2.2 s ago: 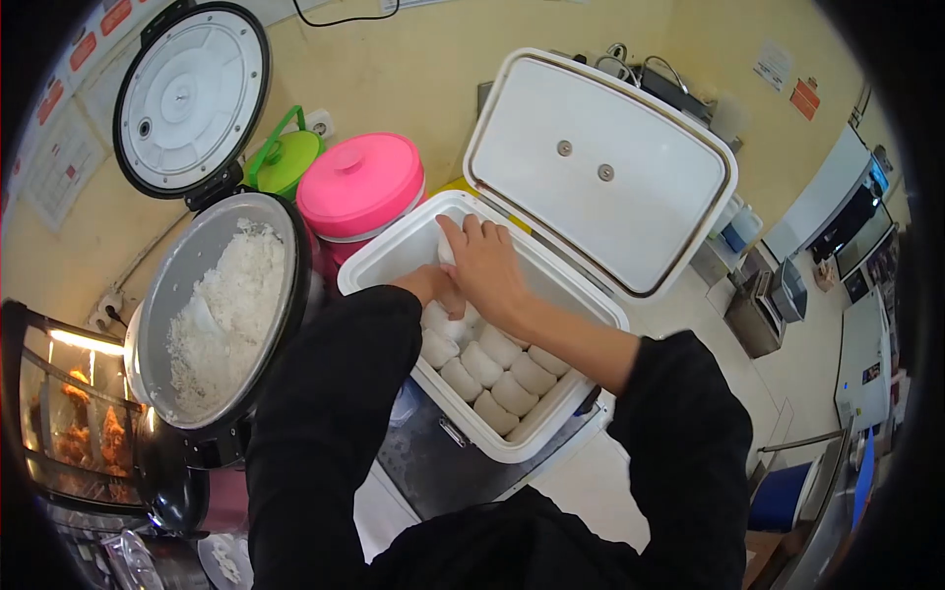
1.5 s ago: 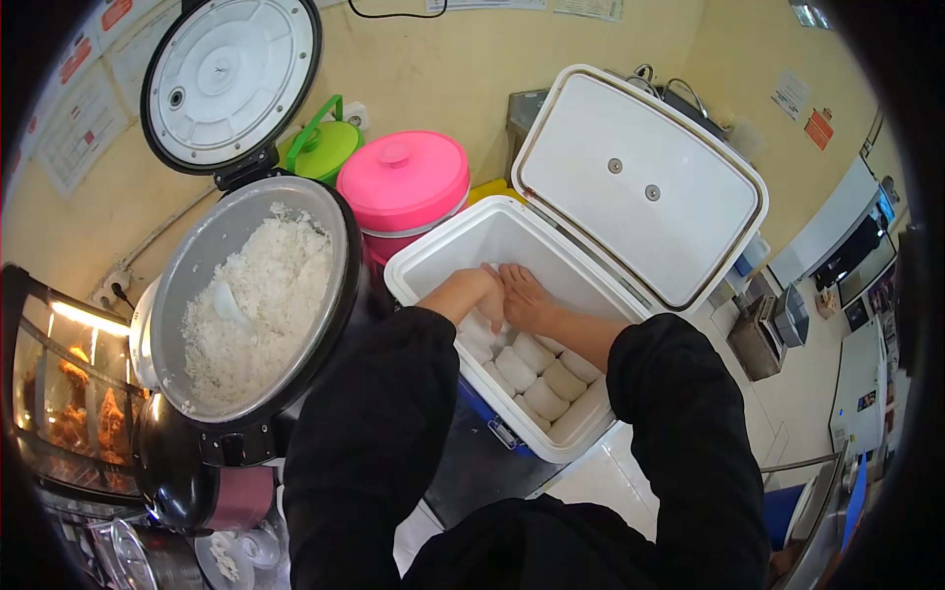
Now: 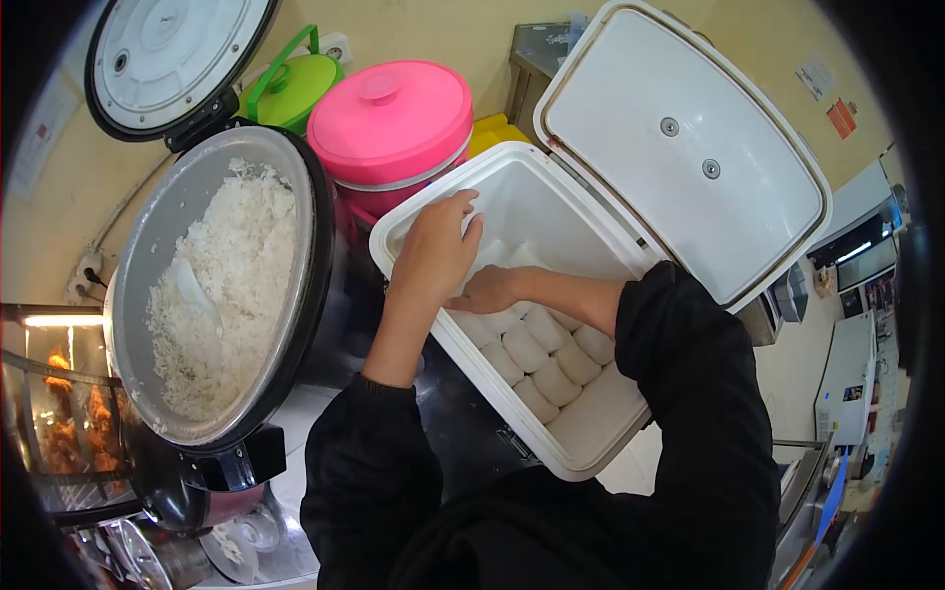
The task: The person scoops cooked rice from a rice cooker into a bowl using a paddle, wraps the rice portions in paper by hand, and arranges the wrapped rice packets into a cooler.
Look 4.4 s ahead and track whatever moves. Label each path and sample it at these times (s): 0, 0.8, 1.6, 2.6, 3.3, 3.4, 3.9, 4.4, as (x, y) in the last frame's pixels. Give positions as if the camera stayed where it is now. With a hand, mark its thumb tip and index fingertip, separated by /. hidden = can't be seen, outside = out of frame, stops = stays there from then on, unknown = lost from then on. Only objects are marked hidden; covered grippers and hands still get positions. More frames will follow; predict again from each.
left hand: (479, 218)/(473, 196) (489, 213)/(491, 196) (486, 224)/(499, 206) (767, 352)/(759, 329) (731, 128)/(735, 122) (723, 122)/(726, 116) (745, 134)/(740, 128) (754, 149)/(749, 146)
right hand: (447, 309)/(465, 307) (450, 319)/(467, 315) (518, 290)/(531, 283) (777, 330)/(775, 331) (775, 164)/(773, 162) (767, 145)/(765, 142) (641, 68)/(636, 73) (628, 48)/(627, 58)

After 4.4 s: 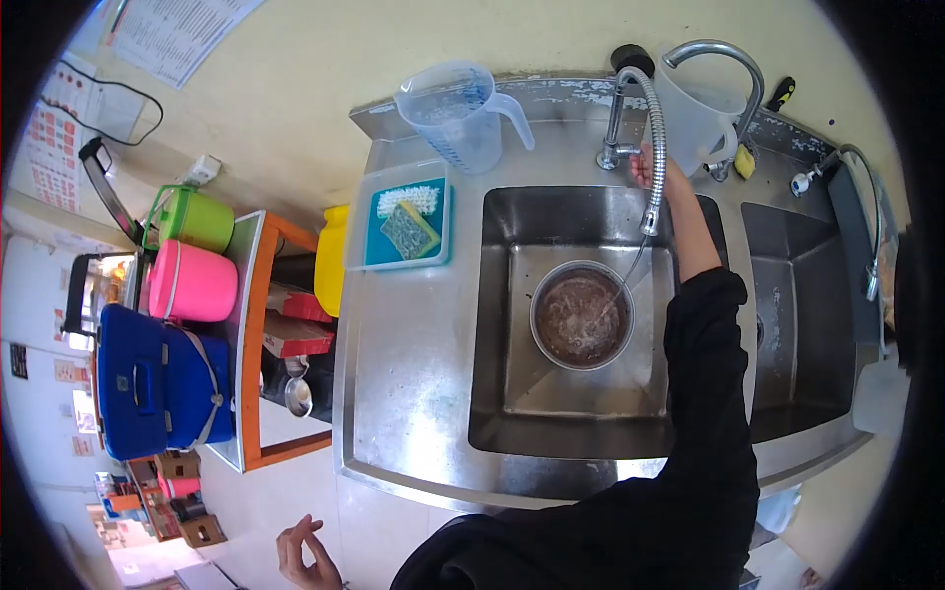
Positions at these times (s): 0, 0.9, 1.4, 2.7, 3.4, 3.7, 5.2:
light blue cloth: hidden hidden hidden (202, 576) (185, 569) (158, 573) (171, 565)
left hand: (303, 531)/(306, 521) (383, 549)/(389, 546) (419, 548)/(423, 542) (211, 584)/(202, 576) (191, 576)/(188, 572) (166, 585)/(165, 583) (186, 568)/(188, 551)
right hand: (638, 131)/(627, 156) (412, 525)/(403, 516) (245, 547)/(258, 552) (212, 578)/(200, 566) (168, 552)/(173, 552) (156, 571)/(161, 573) (155, 571)/(155, 571)

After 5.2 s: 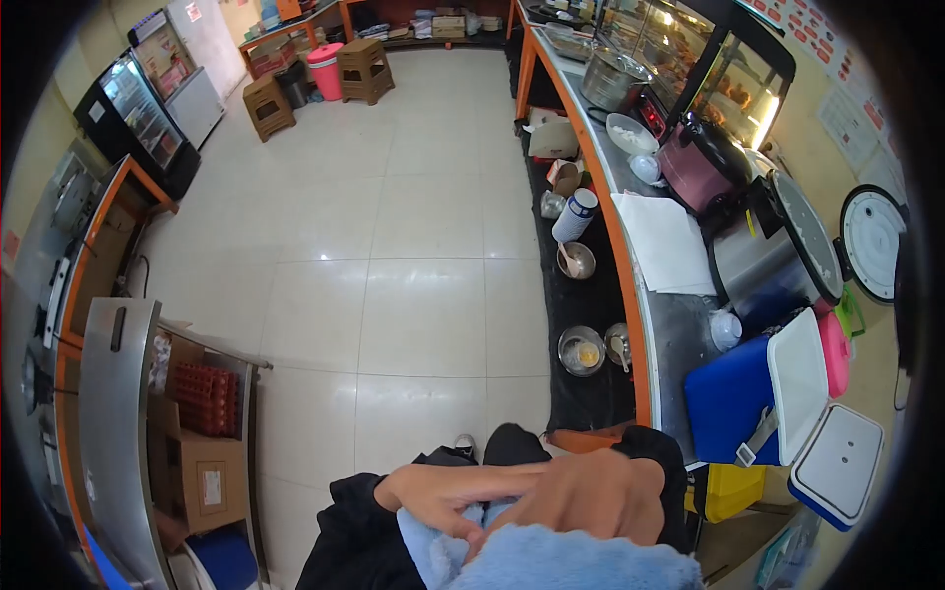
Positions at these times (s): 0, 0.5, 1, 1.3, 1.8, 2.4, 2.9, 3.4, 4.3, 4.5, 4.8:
light blue cloth: (539, 560) (475, 343) (464, 332) (473, 292) (473, 267) hidden hidden hidden hidden hidden hidden
small plastic-covered white bowl: (723, 329) (723, 329) (723, 329) (723, 329) (723, 329) (725, 328) (701, 341) (703, 211) (722, 174) (724, 178) hidden
white rice paddle: hidden hidden hidden hidden hidden hidden (793, 229) (793, 229) (804, 223) (791, 246) (784, 249)
left hand: (486, 535)/(548, 500) (456, 304)/(474, 301) (471, 324)/(477, 326) (480, 289)/(485, 289) (489, 268)/(489, 275) (506, 267)/(503, 274) (647, 168)/(639, 173) (725, 169)/(737, 211) (729, 138)/(737, 169) (730, 141)/(736, 170) unknown
right hand: outside (493, 334)/(490, 323) (587, 233)/(580, 231) (598, 205)/(595, 203) (615, 191)/(614, 194) (715, 297)/(734, 297) (726, 311)/(722, 330) (806, 205)/(813, 197) (816, 221)/(817, 222) (807, 238)/(808, 241) (799, 240)/(798, 242)

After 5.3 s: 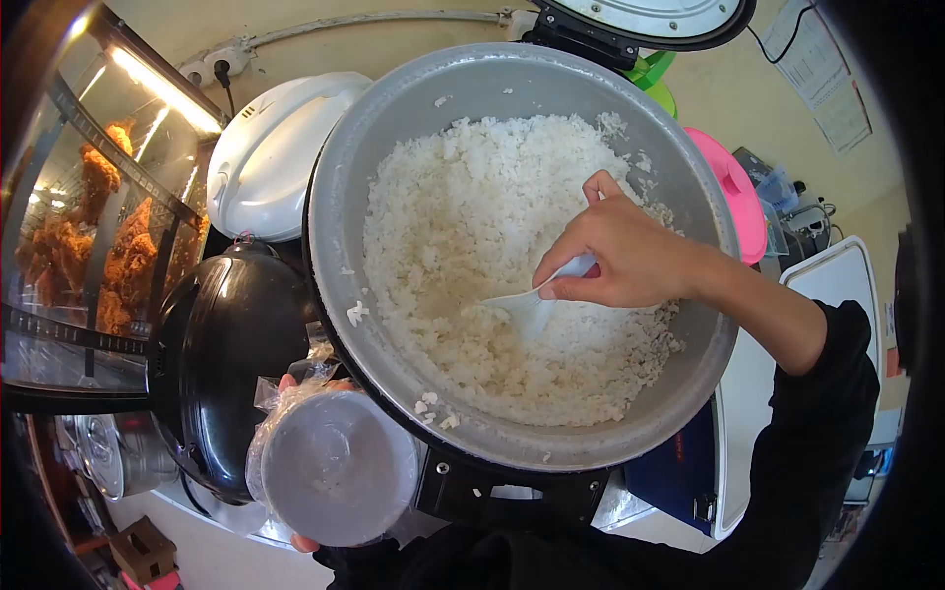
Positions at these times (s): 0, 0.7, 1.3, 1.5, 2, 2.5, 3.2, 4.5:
small plastic-covered white bowl: hidden hidden (341, 474) (341, 470) (244, 385) (211, 449) hidden hidden
white rice paddle: (529, 304) (540, 308) (513, 330) (497, 318) (499, 243) (523, 209) (539, 269) (537, 340)
portion of cooked rice: hidden hidden (456, 342) (444, 334) (453, 217) (227, 457) hidden hidden
right hand: (560, 295)/(552, 293) (566, 289)/(567, 289) (535, 316)/(536, 315) (519, 306)/(521, 306) (585, 208)/(571, 204) (613, 190)/(617, 185) (579, 255)/(575, 249) (555, 322)/(553, 321)

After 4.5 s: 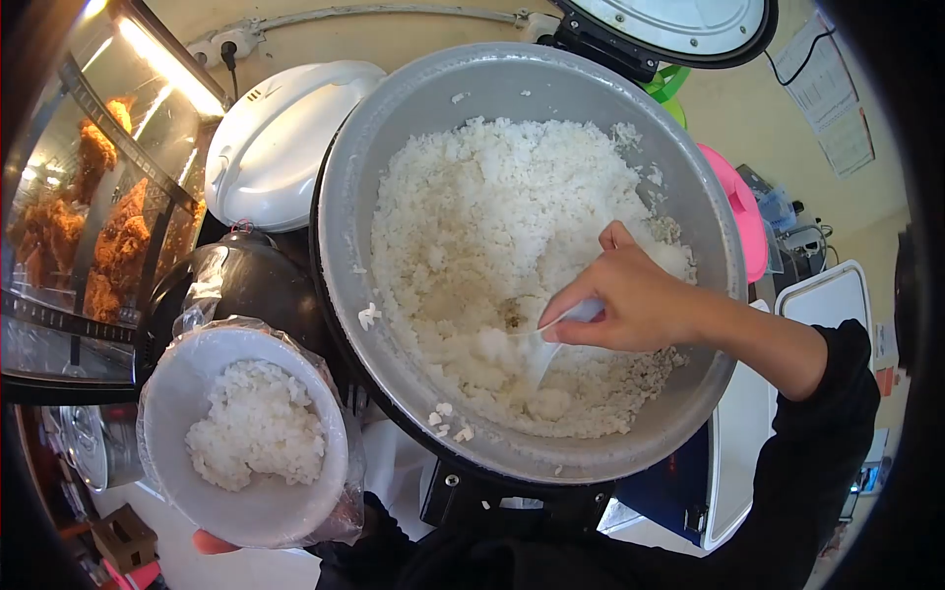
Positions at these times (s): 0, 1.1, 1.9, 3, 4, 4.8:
small plastic-covered white bowl: hidden (296, 510) hidden hidden (372, 571) outside
white rice paddle: (542, 348) (327, 400) (600, 333) (570, 354) (580, 193) (722, 567)
portion of cooked rice: hidden (302, 529) hidden hidden (369, 571) outside
right hand: (565, 332)/(562, 330) (686, 469)/(720, 506) (643, 304)/(641, 302) (593, 348)/(590, 345) (775, 277)/(761, 204) unknown

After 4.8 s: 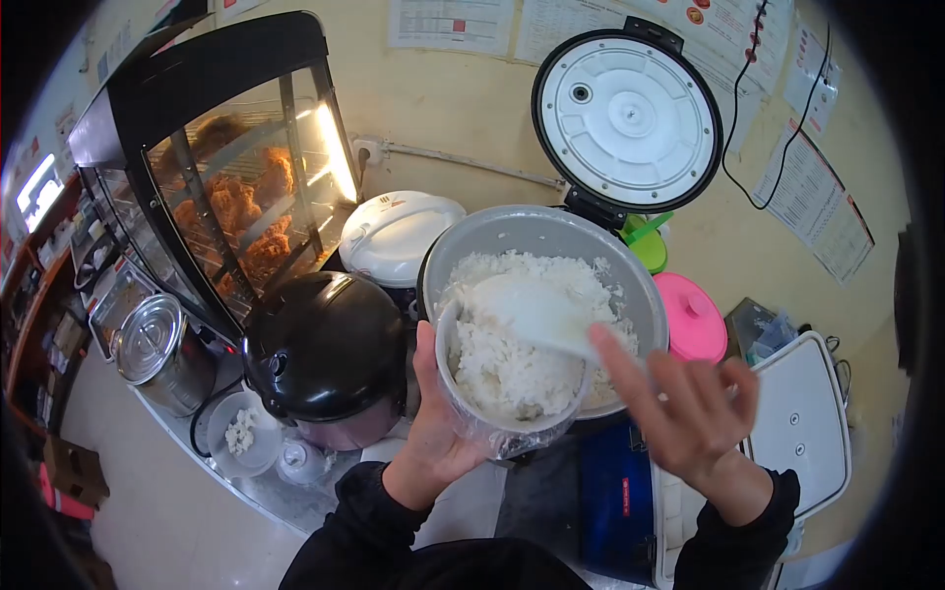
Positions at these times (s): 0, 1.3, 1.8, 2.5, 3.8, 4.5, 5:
small plastic-covered white bowl: (512, 361) (443, 408) (438, 475) (479, 550) (432, 527) (545, 551) (545, 551)
white rice paddle: (534, 316) (522, 367) (472, 423) (472, 388) hidden hidden hidden
white wrapping paper sheet: (461, 504) (461, 504) (461, 504) (461, 504) (461, 504) (438, 526) (436, 526)
portion of cooked rice: (512, 366) (452, 409) (439, 477) (479, 551) hidden (438, 539) (438, 539)
left hand: (408, 319)/(514, 300) (395, 393)/(446, 349) (326, 423)/(448, 389) (462, 554)/(444, 498) (430, 581)/(391, 523) (402, 584)/(408, 578) (401, 579)/(404, 571)
right hand: (660, 368)/(618, 330) (578, 434)/(555, 395) (555, 484)/(529, 447) (531, 504)/(472, 484) (417, 531)/(437, 507) outside/(440, 576) (459, 588)/(451, 575)

